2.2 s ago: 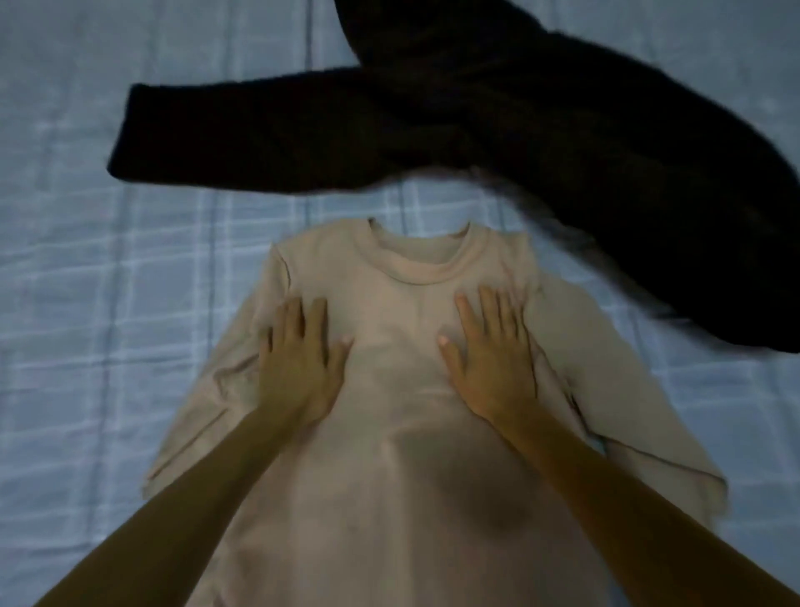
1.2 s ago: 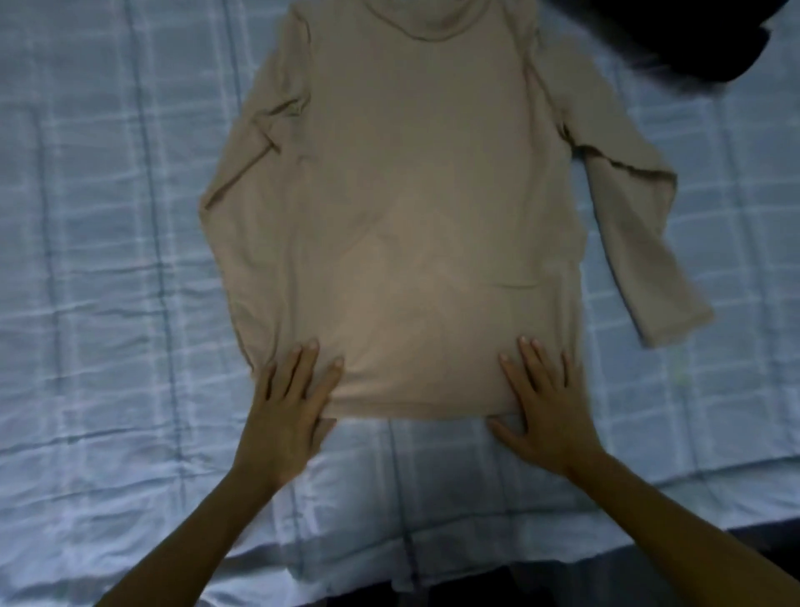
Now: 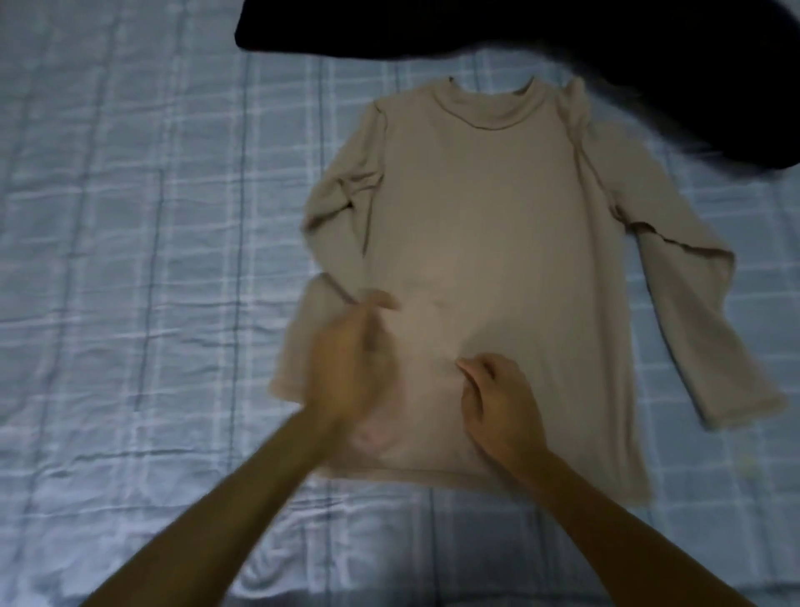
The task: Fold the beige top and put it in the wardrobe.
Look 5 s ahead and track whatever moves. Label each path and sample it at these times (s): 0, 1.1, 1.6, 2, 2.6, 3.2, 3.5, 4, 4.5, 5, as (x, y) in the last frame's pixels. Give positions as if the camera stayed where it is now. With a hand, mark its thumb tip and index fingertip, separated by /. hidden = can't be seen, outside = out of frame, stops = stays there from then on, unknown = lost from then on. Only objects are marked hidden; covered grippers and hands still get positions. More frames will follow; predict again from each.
beige long-sleeved top: (488, 288) (491, 297) (482, 298) (476, 299) (475, 295) (478, 297) (474, 297) (493, 307) (518, 305) (492, 291)
left hand: (376, 324)/(392, 306) (523, 399)/(500, 355) (427, 388)/(411, 368) (494, 369)/(463, 355) (440, 369)/(440, 369) (425, 363)/(416, 344) (415, 387)/(398, 369) (424, 410)/(420, 394) (491, 419)/(486, 383) (475, 430)/(476, 411)
right hand: (471, 387)/(463, 365) (716, 371)/(774, 366) (500, 445)/(496, 444) (507, 371)/(520, 336) (489, 425)/(485, 417) (503, 373)/(502, 407) (486, 419)/(498, 432) (467, 424)/(456, 408) (611, 442)/(655, 428) (472, 434)/(458, 404)

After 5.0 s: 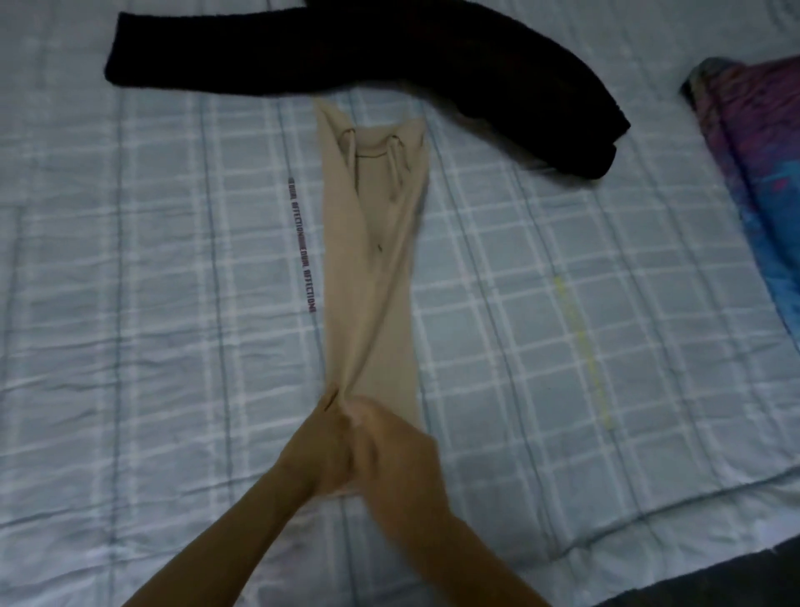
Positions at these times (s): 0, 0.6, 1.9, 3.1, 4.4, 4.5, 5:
beige long-sleeved top: (372, 294) (354, 315) (333, 230) (353, 297) (347, 264) (346, 264) (336, 282)
left hand: (376, 428)/(378, 411) (332, 411)/(339, 391) (327, 129)/(323, 109) (346, 497)/(370, 420) (364, 387)/(353, 345) (362, 387)/(362, 357) (321, 306)/(318, 290)
right hand: (356, 424)/(346, 401) (364, 445)/(361, 416) (322, 245)/(324, 214) (398, 506)/(382, 432) (364, 383)/(357, 351) (357, 374)/(356, 364) (354, 319)/(354, 289)

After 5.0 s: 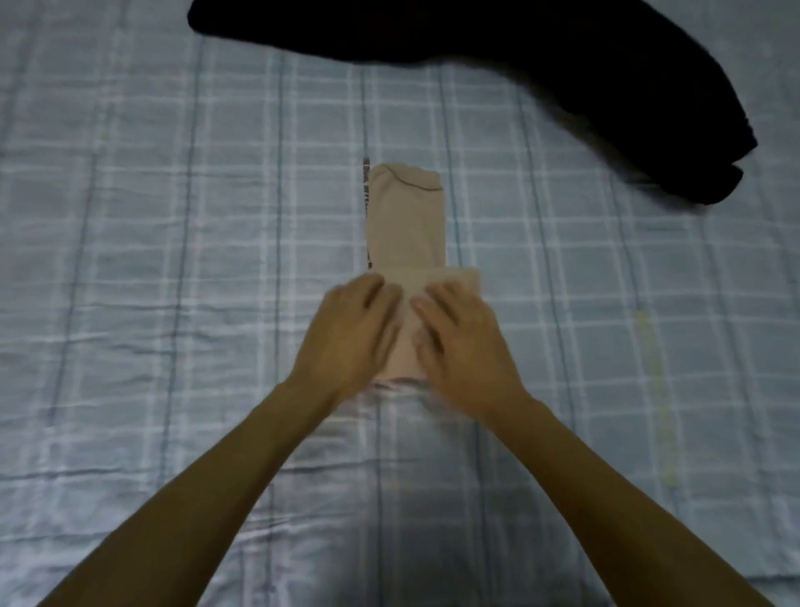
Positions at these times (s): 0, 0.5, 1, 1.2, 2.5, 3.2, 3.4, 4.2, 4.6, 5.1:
beige long-sleeved top: (410, 288) (412, 281) (424, 288) (425, 238) (418, 233) (404, 213) (393, 217) (375, 223) (333, 180) hidden
left hand: (391, 312)/(388, 293) (405, 362)/(404, 311) (416, 291)/(417, 244) (413, 268)/(413, 223) (435, 301)/(425, 236) (386, 270)/(393, 216) (401, 270)/(391, 215) (355, 253)/(364, 224) (277, 228)/(312, 192) unknown
right hand: (424, 331)/(426, 298) (423, 385)/(421, 330) (451, 291)/(456, 233) (429, 269)/(436, 234) (440, 284)/(430, 213) (424, 235)/(415, 197) (414, 252)/(411, 215) (407, 252)/(390, 218) (375, 219)/(360, 176) unknown

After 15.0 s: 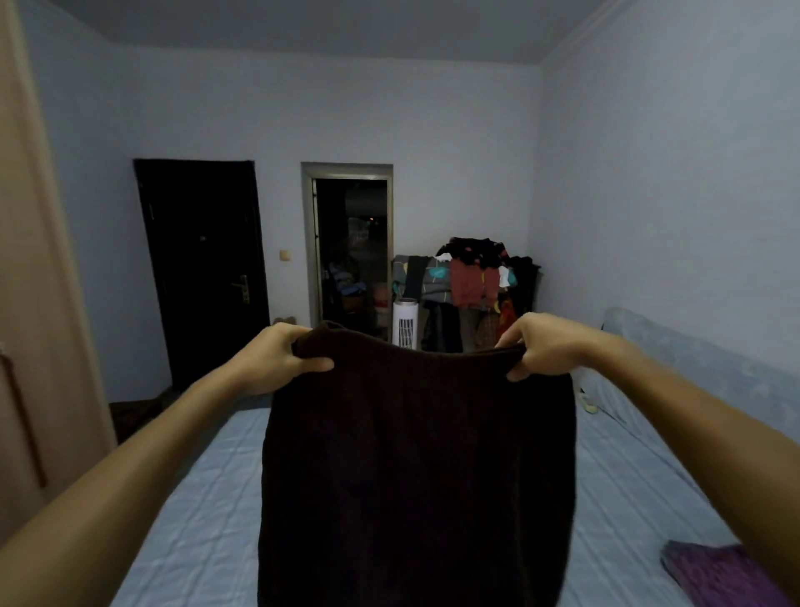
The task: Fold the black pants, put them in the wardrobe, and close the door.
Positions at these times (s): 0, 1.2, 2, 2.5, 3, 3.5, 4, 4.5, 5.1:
black pants: (419, 482) (409, 445) outside outside outside outside outside outside outside
left hand: (333, 362)/(335, 354) (353, 396)/(354, 385) outside outside outside outside outside outside (374, 578)/(366, 563)
right hand: (510, 378)/(491, 370) (495, 402)/(477, 379) outside outside outside outside outside outside (412, 564)/(414, 532)

